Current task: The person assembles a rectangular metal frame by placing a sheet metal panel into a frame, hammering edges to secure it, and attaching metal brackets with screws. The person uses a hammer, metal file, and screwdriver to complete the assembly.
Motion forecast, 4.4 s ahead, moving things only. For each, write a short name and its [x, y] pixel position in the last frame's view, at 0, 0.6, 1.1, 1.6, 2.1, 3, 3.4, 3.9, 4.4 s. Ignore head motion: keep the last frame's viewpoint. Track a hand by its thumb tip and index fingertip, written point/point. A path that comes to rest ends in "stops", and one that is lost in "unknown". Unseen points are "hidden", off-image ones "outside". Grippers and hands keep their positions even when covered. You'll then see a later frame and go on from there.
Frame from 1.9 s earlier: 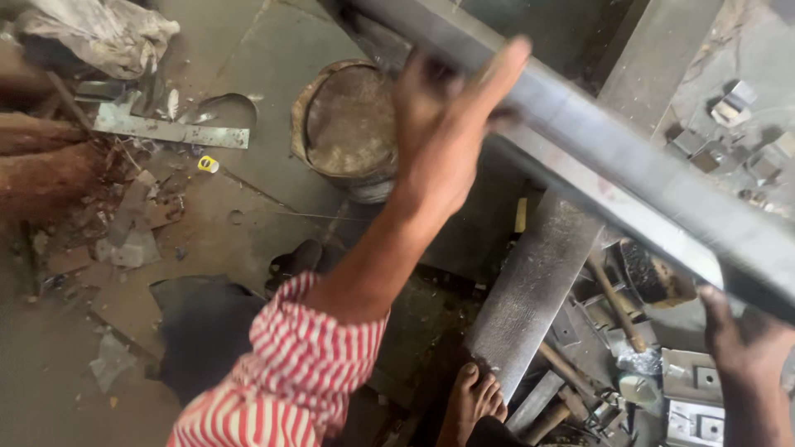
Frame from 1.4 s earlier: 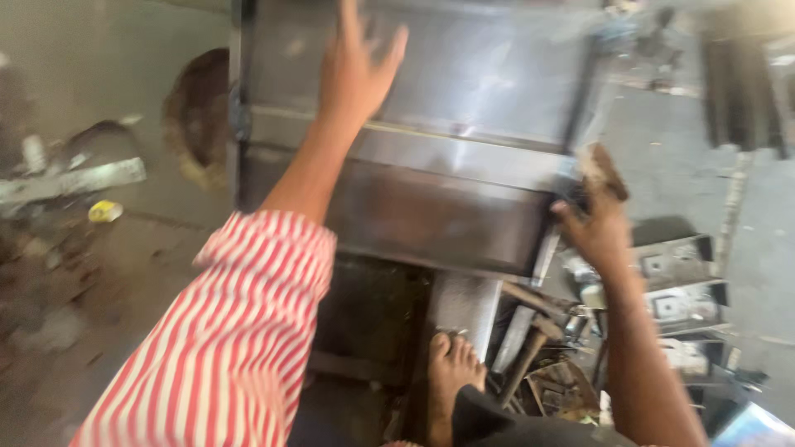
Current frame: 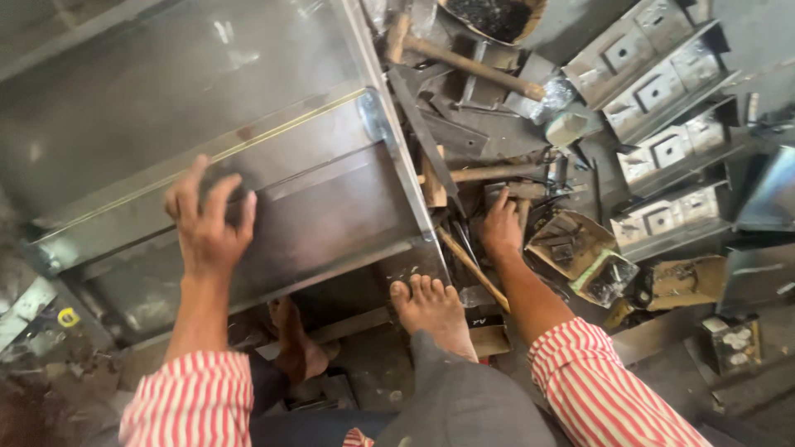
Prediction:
ball-peen hammer with light wooden handle: [472, 267] [472, 267] [472, 267] [472, 267] [472, 267] [472, 267] [485, 258] [503, 245] [524, 231]
short flat grey metal bar: [494, 205] [417, 184] [351, 191] [351, 179] [347, 167] [329, 162] stops
dark steel punch: hidden hidden hidden hidden hidden [363, 98] [145, 113] [180, 88] [241, 87]
left hand: [245, 193]/[226, 179] [428, 225]/[405, 186] [349, 217]/[327, 176] [361, 203]/[341, 162] [356, 193]/[335, 153] [388, 91]/[400, 106] [171, 107]/[193, 130] [212, 118]/[209, 94] [263, 87]/[258, 67]
right hand: [487, 225]/[510, 194] [489, 193]/[500, 156] [481, 213]/[483, 209] [476, 215]/[478, 211] [466, 224]/[470, 224] [543, 110]/[553, 91] [471, 202]/[477, 192] [456, 269]/[464, 264] [505, 257]/[510, 256]

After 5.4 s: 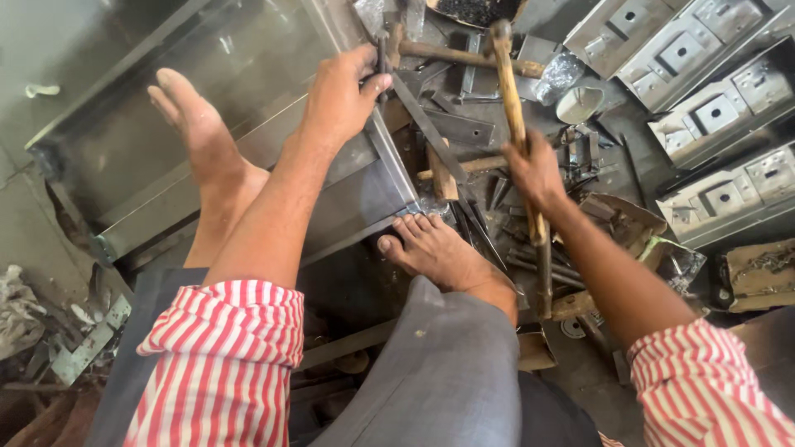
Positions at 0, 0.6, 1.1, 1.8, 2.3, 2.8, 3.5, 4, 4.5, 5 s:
ball-peen hammer with light wooden handle: [515, 124] [536, 200] [532, 197] [630, 162] [739, 135] [652, 130] [659, 137] [679, 119] [528, 175] [499, 199]
dark steel punch: [381, 60] [412, 72] [421, 80] [423, 77] [415, 91] [420, 75] [406, 94] [407, 87] [410, 94] [375, 128]
left hand: [388, 79]/[381, 62] [410, 90]/[403, 77] [416, 98]/[416, 80] [416, 99]/[419, 81] [413, 97]/[417, 79] [411, 98]/[415, 78] [397, 106]/[395, 90] [399, 105]/[394, 90] [401, 110]/[396, 91] [374, 140]/[364, 143]
right hand: [505, 144]/[517, 141] [525, 207]/[538, 207] [520, 202]/[525, 206] [640, 112]/[625, 149] [777, 67]/[697, 84] [725, 82]/[681, 113] [673, 78]/[645, 106] [683, 80]/[658, 117] [534, 156]/[533, 176] [506, 209]/[520, 199]

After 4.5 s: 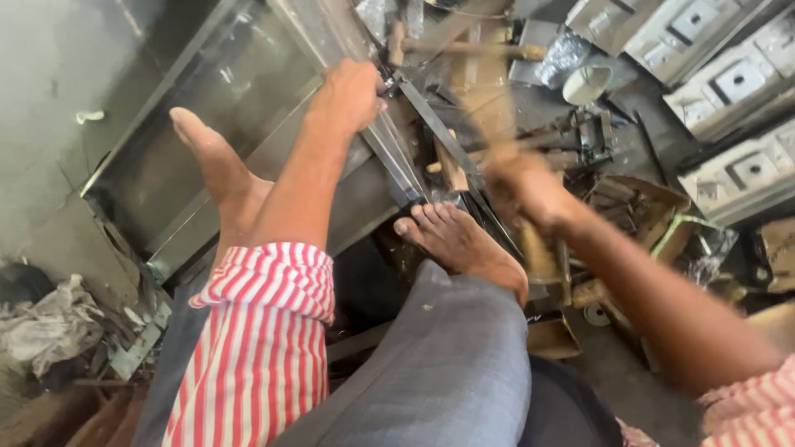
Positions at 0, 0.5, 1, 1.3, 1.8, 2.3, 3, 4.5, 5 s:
ball-peen hammer with light wooden handle: [503, 155] [490, 180] [493, 181] stops
short flat grey metal bar: [355, 156] [355, 156] [355, 156] [355, 156] [355, 156] [355, 156] [335, 186] [491, 124] [491, 124]
dark steel punch: [386, 86] [350, 127] hidden hidden hidden hidden hidden hidden hidden
long flat metal file: [435, 127] [435, 127] [411, 128] [407, 109] [425, 106] stops
left hand: [379, 103]/[372, 85] [350, 139]/[343, 143] [369, 212]/[367, 219] [370, 210]/[368, 216] [368, 210]/[368, 214] [385, 197]/[382, 208] [346, 199]/[320, 179] [371, 100]/[373, 85] [450, 120]/[432, 84]
right hand: [513, 133]/[515, 154] [500, 189]/[514, 177] [374, 74]/[388, 87] [398, 83]/[406, 100] [443, 45]/[446, 69] [382, 276]/[380, 265] [428, 445]/[439, 421] [550, 126]/[557, 115] [544, 108]/[553, 105]

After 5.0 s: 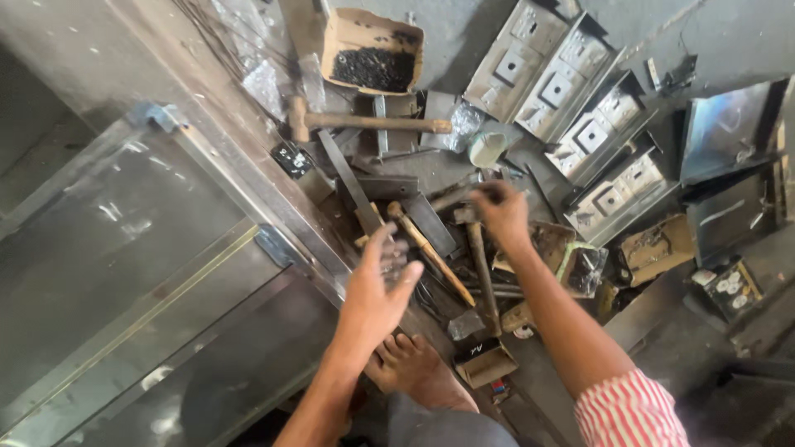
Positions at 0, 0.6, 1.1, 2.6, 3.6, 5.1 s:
small shiny metal bracket strip: [390, 252] [319, 210] [312, 216] [289, 222] [240, 216] [212, 172]
left hand: [415, 258]/[391, 225] [332, 220]/[334, 203] [324, 223]/[325, 206] [303, 229]/[303, 215] [245, 227]/[244, 203] [209, 161]/[210, 147]
right hand: [469, 200]/[474, 194] [482, 140]/[492, 136] [480, 137]/[489, 133] [492, 153]/[493, 152] [491, 150]/[494, 147] [442, 150]/[439, 144]

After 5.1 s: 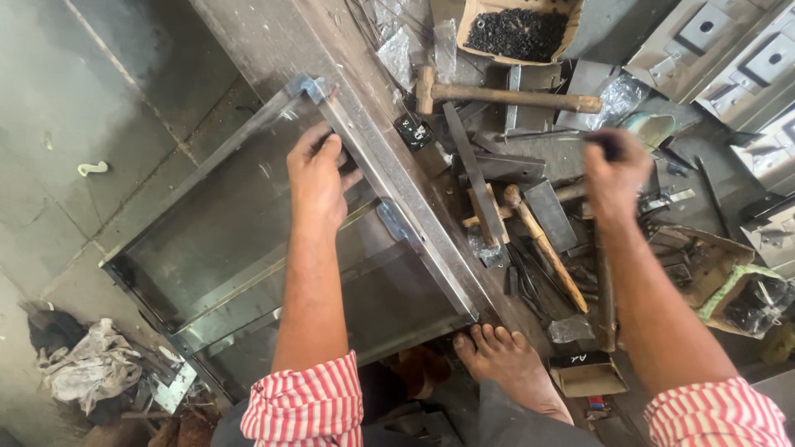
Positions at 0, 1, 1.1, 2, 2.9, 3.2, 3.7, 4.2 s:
small shiny metal bracket strip: [338, 149] [351, 146] [352, 147] [332, 103] [337, 131] [315, 151] [413, 207] [435, 213]
thin white chalk stick: hidden [370, 118] [371, 118] hidden [661, 167] [665, 152] [583, 177] [455, 206]
left hand: [337, 139]/[339, 123] [347, 143]/[349, 119] [349, 144]/[351, 117] [349, 88]/[332, 101] [325, 104]/[318, 102] [288, 137]/[290, 133] [388, 187]/[387, 181] [422, 189]/[421, 186]
right hand: [588, 148]/[586, 140] [380, 114]/[378, 112] [380, 116]/[377, 110] [463, 126]/[467, 121] [659, 166]/[666, 161] [655, 158]/[660, 155] [596, 190]/[602, 187] [468, 213]/[465, 211]

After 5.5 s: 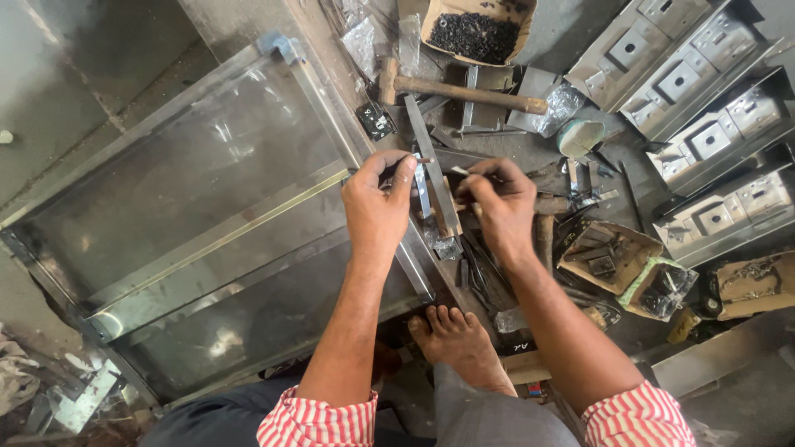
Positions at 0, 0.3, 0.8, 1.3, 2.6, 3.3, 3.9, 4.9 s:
rectangular sheet metal panel with frame: [217, 223] [217, 223] [217, 223] [217, 223] [220, 232] outside stops
small shiny metal bracket strip: [421, 186] [437, 184] hidden hidden hidden hidden hidden hidden
thin white chalk stick: [461, 171] [457, 142] hidden hidden hidden hidden hidden hidden
left hand: [412, 157]/[409, 158] [433, 160]/[429, 159] [396, 153]/[390, 146] [301, 254]/[297, 250] [314, 286]/[317, 281] [291, 428]/[273, 415] [386, 359]/[373, 353] [410, 404]/[395, 380]
right hand: [470, 175]/[466, 171] [458, 174]/[462, 160] [570, 24]/[570, 14] outside [528, 146]/[534, 134] [435, 428]/[433, 405] [530, 397]/[517, 358] [450, 415]/[454, 378]

